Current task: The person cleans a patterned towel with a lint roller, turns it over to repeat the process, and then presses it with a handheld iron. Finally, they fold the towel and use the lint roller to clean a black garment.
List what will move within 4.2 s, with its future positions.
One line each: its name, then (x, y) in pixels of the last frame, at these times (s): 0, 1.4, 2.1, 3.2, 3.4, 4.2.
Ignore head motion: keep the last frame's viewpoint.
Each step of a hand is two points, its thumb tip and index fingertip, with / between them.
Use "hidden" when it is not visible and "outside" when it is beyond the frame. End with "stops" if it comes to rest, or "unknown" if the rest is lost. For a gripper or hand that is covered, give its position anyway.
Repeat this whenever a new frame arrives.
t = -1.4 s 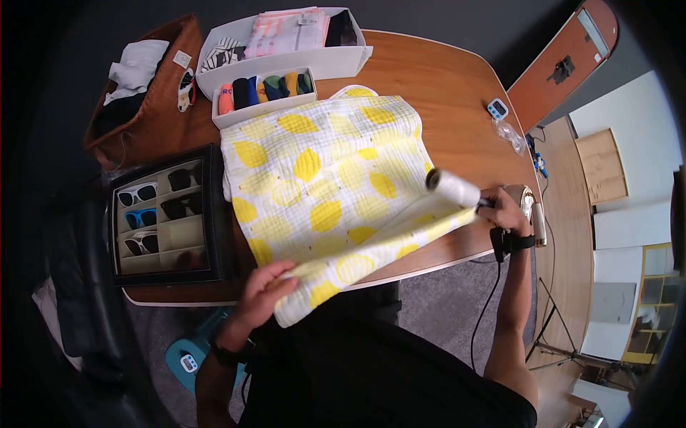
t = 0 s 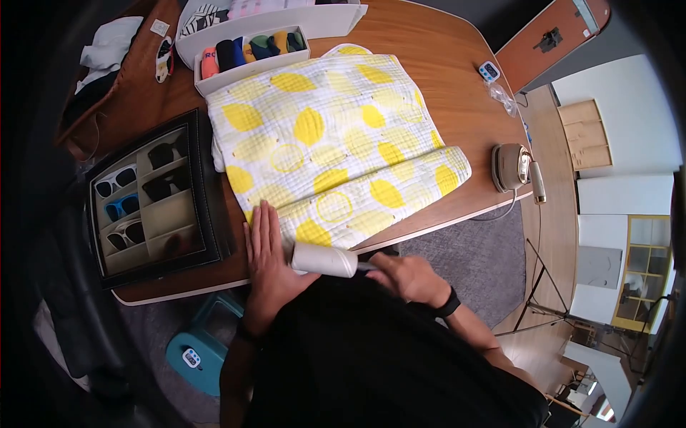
white towel with yellow lemon print: (327, 150) (352, 169) (344, 173) (340, 155) (364, 109) outside
white lint roller with gray handle: (343, 264) (483, 121) (460, 185) (443, 160) (472, 79) hidden
left hand: (323, 264)/(270, 206) (292, 231)/(262, 205) (323, 257)/(281, 204) (278, 231)/(289, 200) (247, 152)/(264, 114) unknown
right hand: (371, 277)/(375, 263) (484, 145)/(487, 150) (454, 214)/(460, 216) (459, 169)/(454, 148) (479, 98)/(481, 84) unknown

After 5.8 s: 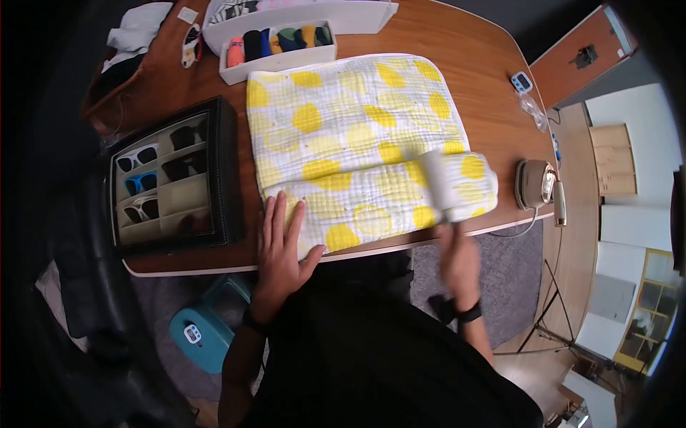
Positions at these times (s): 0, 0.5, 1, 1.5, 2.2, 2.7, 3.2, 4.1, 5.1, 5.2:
white towel with yellow lemon print: (359, 153) (359, 157) (360, 150) (357, 144) (368, 146) (363, 145) (360, 154) (362, 161) (369, 163) (367, 164)
white lint roller with gray handle: (444, 198) (477, 201) (409, 258) (398, 250) (467, 207) (510, 173) (479, 217) (516, 165) (395, 203) (459, 181)
left hand: (319, 246)/(301, 205) (317, 250)/(286, 199) (312, 245)/(277, 198) (315, 243)/(286, 198) (302, 242)/(292, 200) (298, 245)/(299, 215) (298, 260)/(295, 241) (273, 220)/(262, 207) (317, 236)/(275, 188) (319, 238)/(276, 187)
right hand: (440, 231)/(451, 221) (459, 231)/(458, 234) (427, 269)/(430, 268) (407, 272)/(414, 282) (476, 231)/(468, 240) (503, 201)/(510, 200) (500, 216)/(495, 206) (507, 184)/(505, 184) (419, 227)/(423, 220) (464, 212)/(461, 216)

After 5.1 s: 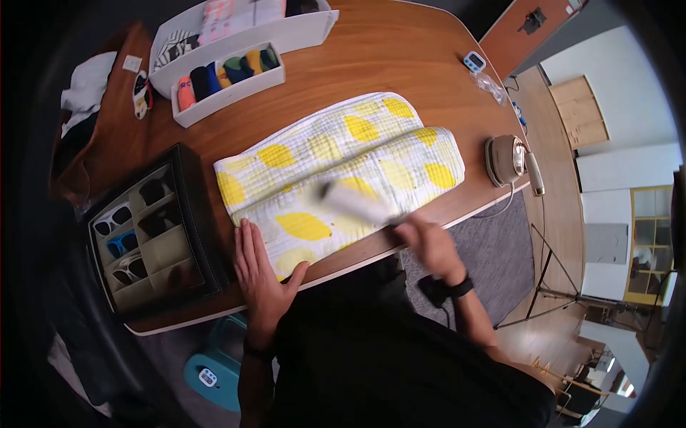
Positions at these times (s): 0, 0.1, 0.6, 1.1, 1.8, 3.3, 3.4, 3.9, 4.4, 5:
white towel with yellow lemon print: (338, 180) (336, 181) (337, 180) (329, 185) (337, 177) (330, 191) (324, 191) (327, 186) (328, 187) (342, 183)
white lint roller with gray handle: (372, 212) (430, 175) (366, 251) (348, 210) (469, 142) (400, 167) (437, 151) (443, 163) (367, 207) (433, 151)
left hand: (303, 262)/(252, 225) (306, 262)/(253, 224) (297, 263)/(246, 225) (298, 264)/(242, 226) (289, 267)/(280, 228) (292, 249)/(255, 214) (294, 249)/(256, 213) (294, 247)/(255, 211) (285, 246)/(234, 206) (285, 246)/(261, 205)
right hand: (400, 230)/(402, 222) (441, 204)/(439, 209) (393, 263)/(393, 246) (362, 251)/(371, 241) (480, 168)/(467, 178) (418, 208)/(421, 196) (428, 189)/(436, 184) (456, 194)/(452, 209) (398, 227)/(399, 216) (443, 187)/(448, 195)

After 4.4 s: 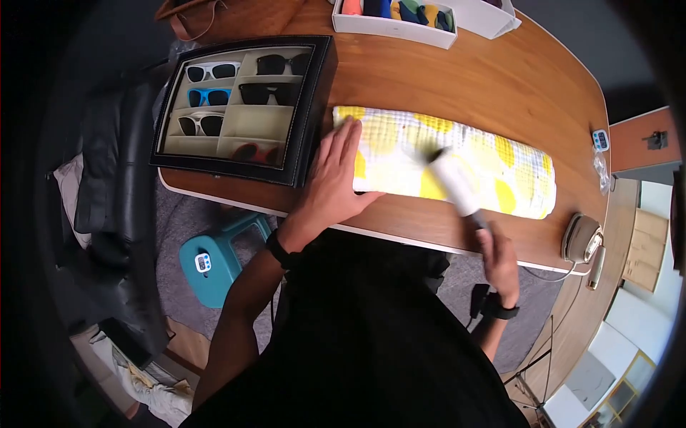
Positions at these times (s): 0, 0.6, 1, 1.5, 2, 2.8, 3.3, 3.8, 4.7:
white towel with yellow lemon print: (445, 160) (459, 165) (458, 161) (466, 161) (471, 160) (527, 148) (519, 186) (480, 174) (460, 160)
white lint roller with gray handle: (464, 200) (555, 192) (503, 162) (591, 202) (566, 206) (542, 176) (578, 288) (583, 264) (613, 197)
left hand: (377, 186)/(357, 120) (378, 186)/(385, 135) (397, 185)/(412, 127) (378, 183)/(393, 131) (378, 178)/(402, 127) (448, 228)/(467, 201) (510, 230)/(548, 222) (523, 240)/(528, 189) (506, 194)/(501, 137)
right hand: (480, 234)/(484, 225) (531, 226)/(529, 235) (489, 201)/(494, 203) (562, 219)/(556, 231) (545, 238)/(540, 250) (531, 212)/(537, 216) (544, 307)/(539, 299) (547, 284)/(540, 279) (582, 216)/(571, 222)

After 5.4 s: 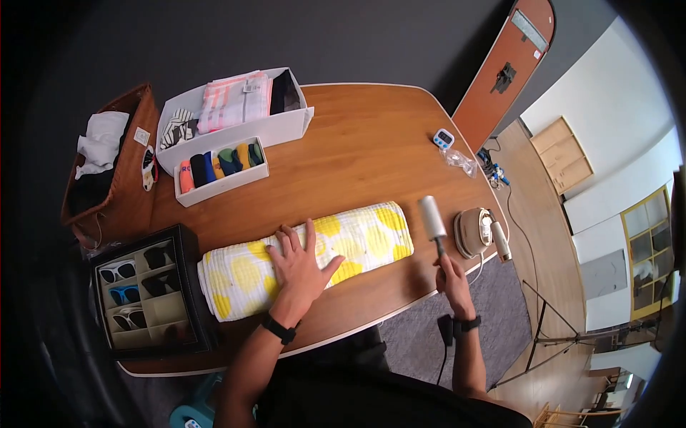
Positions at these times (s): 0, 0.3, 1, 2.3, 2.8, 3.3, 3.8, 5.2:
white towel with yellow lemon print: (311, 257) (307, 258) (309, 255) (308, 269) (314, 262) (310, 262) (300, 274) (299, 272)
white lint roller with gray handle: (436, 229) (413, 145) (317, 136) stops
beige handheld iron: (479, 231) (479, 231) (479, 231) (293, 276) (291, 290) (429, 238) (263, 263) (350, 225)
left hand: (339, 257)/(306, 221) (310, 280)/(279, 239) (278, 284)/(250, 251) (271, 298)/(242, 273) (257, 300)/(247, 272) (262, 298)/(247, 272) (257, 299)/(230, 275) (267, 302)/(247, 275)
right hand: (446, 254)/(434, 265) (419, 159)/(411, 171) (462, 174)/(475, 164) (319, 295)/(307, 262) (331, 310)/(282, 290) (437, 242)/(425, 219) (300, 271)/(284, 236) (396, 220)/(381, 188)

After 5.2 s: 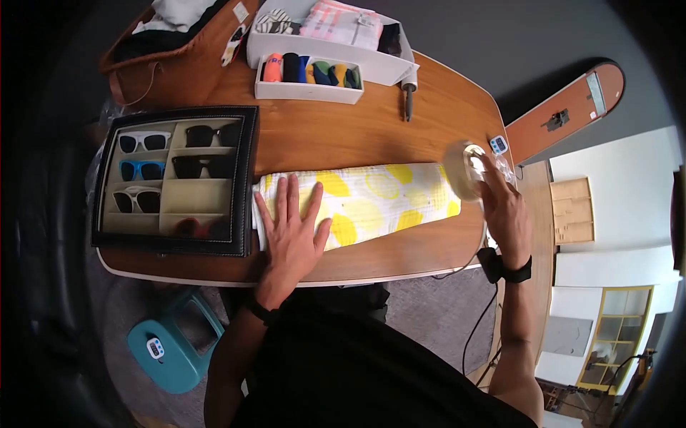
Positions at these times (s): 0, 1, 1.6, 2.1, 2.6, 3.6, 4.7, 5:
white towel with yellow lemon print: (359, 203) (369, 204) (372, 196) (370, 201) (377, 198) (363, 201) (360, 203) hidden
beige handheld iron: (469, 170) (438, 205) (503, 170) (410, 153) (432, 177) (445, 170) (477, 181) (457, 166)
left hand: (327, 220)/(317, 184) (343, 225)/(343, 189) (343, 237)/(348, 199) (367, 211)/(359, 170) (385, 212)/(381, 167) (414, 212)/(409, 171) (415, 210)/(418, 176) unknown
right hand: (484, 186)/(485, 155) (461, 222)/(460, 197) (522, 177)/(526, 154) (422, 161)/(417, 133) (447, 192)/(445, 166) (461, 173)/(460, 150) (491, 194)/(495, 170) (471, 167)/(473, 149)

